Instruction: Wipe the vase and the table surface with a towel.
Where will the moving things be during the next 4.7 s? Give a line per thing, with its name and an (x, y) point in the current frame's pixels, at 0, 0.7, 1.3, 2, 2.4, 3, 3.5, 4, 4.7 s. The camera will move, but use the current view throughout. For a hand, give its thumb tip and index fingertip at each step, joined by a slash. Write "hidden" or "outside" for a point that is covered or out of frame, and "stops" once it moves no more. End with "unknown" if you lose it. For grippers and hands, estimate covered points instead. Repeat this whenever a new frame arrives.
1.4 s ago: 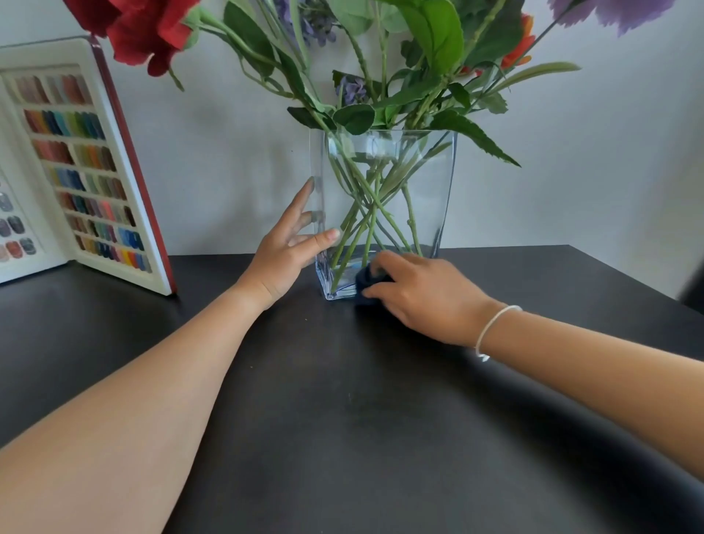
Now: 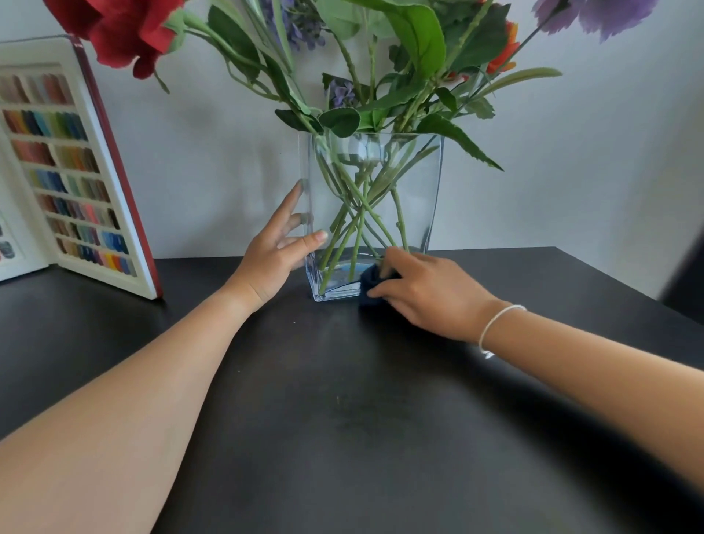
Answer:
dark blue towel: (372, 284) (330, 291) (475, 273) (460, 289) (439, 247) (461, 313) (459, 315) (486, 334) hidden
left hand: (329, 229)/(304, 176) (322, 223)/(299, 175) (317, 224)/(301, 179) (317, 224)/(300, 178) (317, 224)/(302, 179) (315, 224)/(302, 182) (313, 222)/(300, 184) (368, 268)/(366, 225) unknown
right hand: (392, 299)/(378, 295) (340, 289)/(324, 287) (462, 229)/(450, 217) (443, 243)/(426, 238) (445, 201)/(432, 189) (435, 278)/(421, 276) (433, 278)/(417, 275) (465, 277)/(455, 266) unknown

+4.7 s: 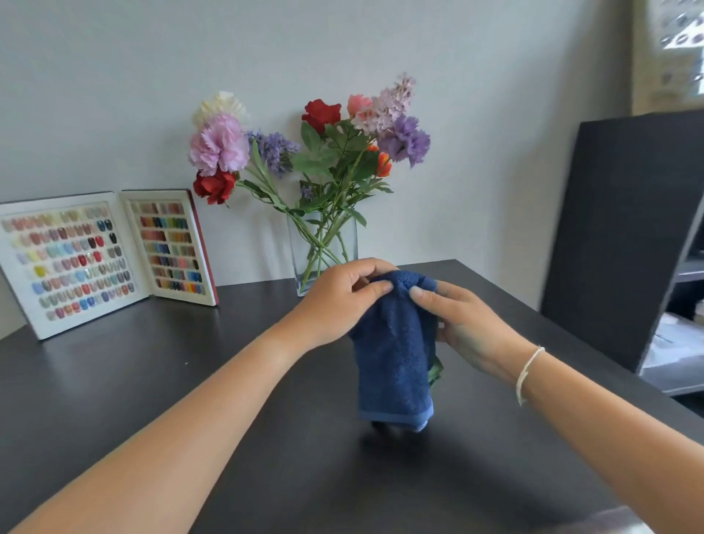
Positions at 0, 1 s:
dark blue towel: (394, 347) (582, 430)
left hand: (392, 281)/(408, 273) (493, 379)/(497, 387)
right hand: (409, 293)/(389, 288) (572, 359)/(565, 351)

